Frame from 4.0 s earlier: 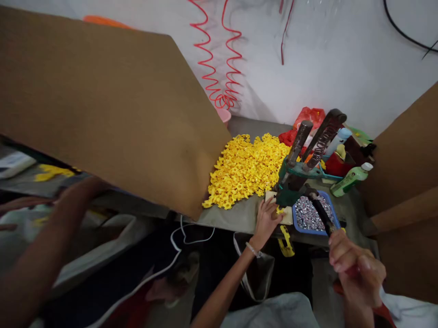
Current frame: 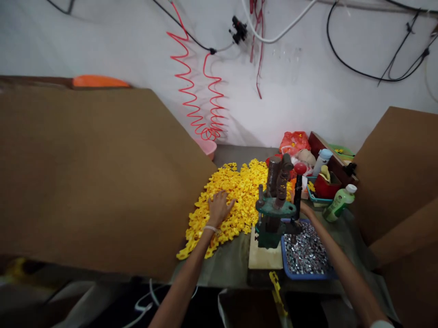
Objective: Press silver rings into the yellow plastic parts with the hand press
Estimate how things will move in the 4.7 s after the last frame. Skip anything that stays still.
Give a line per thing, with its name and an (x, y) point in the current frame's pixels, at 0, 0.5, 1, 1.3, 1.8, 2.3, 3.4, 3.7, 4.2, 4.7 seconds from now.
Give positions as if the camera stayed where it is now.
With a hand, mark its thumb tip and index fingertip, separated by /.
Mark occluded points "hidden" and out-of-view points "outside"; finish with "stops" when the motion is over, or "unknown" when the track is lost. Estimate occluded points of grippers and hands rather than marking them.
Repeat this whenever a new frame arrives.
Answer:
black press lever with red knob: (298, 190) (298, 190) hidden hidden hidden hidden hidden (319, 193) hidden hidden
yellow plastic part: hidden hidden (236, 232) (258, 252) (268, 255) (269, 257) (268, 262) outside hidden hidden
yellow plastic part: hidden hidden hidden hidden hidden hidden hidden hidden (248, 243) (268, 256)
left hand: (235, 199)/(229, 194) (243, 219)/(241, 213) (239, 237)/(240, 223) (258, 258)/(259, 245) (269, 261)/(269, 249) (272, 263)/(273, 252) (270, 267)/(270, 253) (243, 251)/(252, 241) (250, 246)/(250, 232) (270, 263)/(269, 250)

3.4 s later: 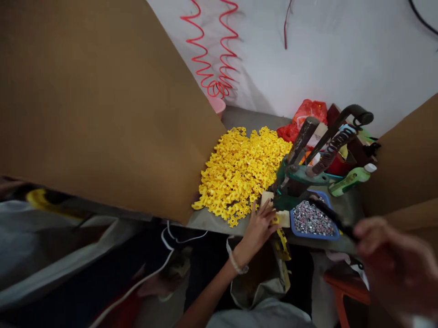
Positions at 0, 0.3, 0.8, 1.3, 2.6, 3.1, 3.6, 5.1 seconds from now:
black press lever with red knob: hidden (338, 166) hidden hidden hidden (338, 169) hidden (351, 195)
yellow plastic part: (276, 220) (257, 272) hidden hidden hidden hidden hidden hidden
yellow plastic part: hidden hidden (259, 203) (276, 216) (276, 215) (268, 251) hidden hidden
yellow plastic part: hidden hidden hidden hidden hidden hidden (272, 210) (273, 229)
left hand: (278, 224)/(279, 213) (253, 209)/(262, 202) (260, 205)/(261, 194) (278, 221)/(278, 211) (282, 215)/(281, 210) (253, 205)/(262, 201) (273, 214)/(274, 205) (277, 227)/(276, 211)

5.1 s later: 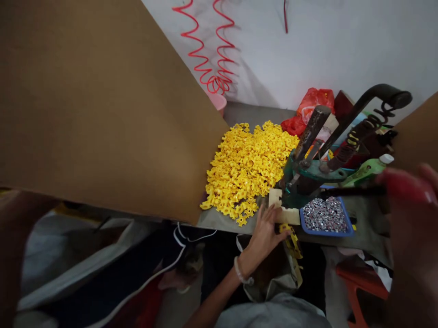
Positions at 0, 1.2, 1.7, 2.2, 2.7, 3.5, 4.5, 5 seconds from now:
black press lever with red knob: (366, 190) hidden hidden hidden (364, 211) hidden hidden (351, 221)
yellow plastic part: hidden hidden hidden hidden hidden (279, 210) (285, 210) (286, 216)
left hand: (287, 226)/(285, 210) (291, 220)/(289, 210) (290, 216)/(287, 209) (291, 213)/(288, 208) (286, 227)/(286, 209) (281, 214)/(280, 203) (289, 212)/(289, 204) (288, 221)/(288, 209)
right hand: (420, 211)/(398, 176) (289, 210)/(289, 212) (295, 213)/(295, 216) unknown

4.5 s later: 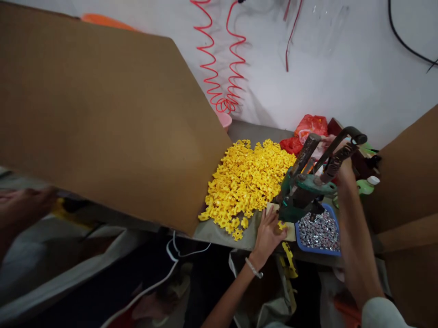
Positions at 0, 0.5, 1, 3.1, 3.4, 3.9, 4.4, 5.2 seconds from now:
black press lever with red knob: hidden (339, 231) hidden (350, 174) hidden hidden hidden hidden
yellow plastic part: hidden hidden (249, 218) (269, 245) hidden hidden hidden hidden
yellow plastic part: hidden hidden hidden (238, 234) (241, 234) (273, 227) (277, 222) (283, 229)
left hand: (285, 227)/(286, 219) (284, 236)/(284, 224) (249, 221)/(252, 216) (262, 244)/(267, 224) (239, 238)/(245, 230) (276, 229)/(274, 221) (280, 228)/(284, 223) (288, 237)/(287, 226)

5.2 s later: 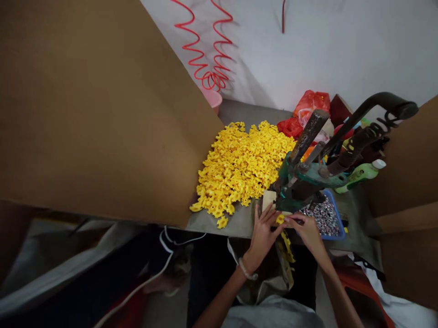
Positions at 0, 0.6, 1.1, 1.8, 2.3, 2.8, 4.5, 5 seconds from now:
yellow plastic part: hidden hidden hidden hidden (248, 200) (274, 219) (270, 257) hidden
left hand: (285, 226)/(284, 214) (285, 221)/(284, 214) (283, 217)/(283, 208) (249, 210)/(251, 202) (253, 204)/(248, 190) (279, 228)/(278, 214) (274, 257)/(277, 252) (224, 255)/(227, 244)
right hand: (286, 218)/(284, 220) (302, 217)/(301, 220) unknown

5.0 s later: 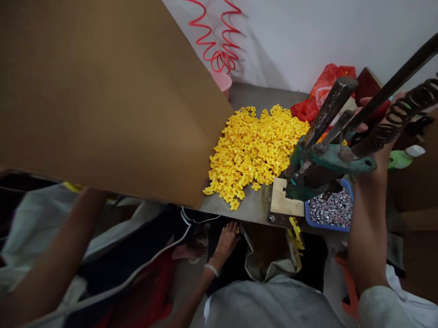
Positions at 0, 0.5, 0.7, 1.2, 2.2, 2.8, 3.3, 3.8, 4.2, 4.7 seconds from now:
yellow plastic part: (237, 231) (262, 242) hidden hidden hidden hidden hidden hidden hidden hidden
yellow plastic part: (235, 205) (235, 205) (236, 204) (284, 202) (289, 203) (289, 200) (275, 252) hidden hidden hidden
yellow plastic part: hidden hidden hidden hidden hidden hidden hidden (274, 193) (283, 199) (289, 203)
left hand: (236, 235)/(238, 226) (243, 228)/(241, 218) (241, 208)/(237, 199) (287, 205)/(284, 196) (293, 207)/(292, 201) (292, 204)/(292, 198) (256, 200)/(259, 189) (273, 199)/(278, 189) (283, 204)/(285, 195) (291, 210)/(285, 191)

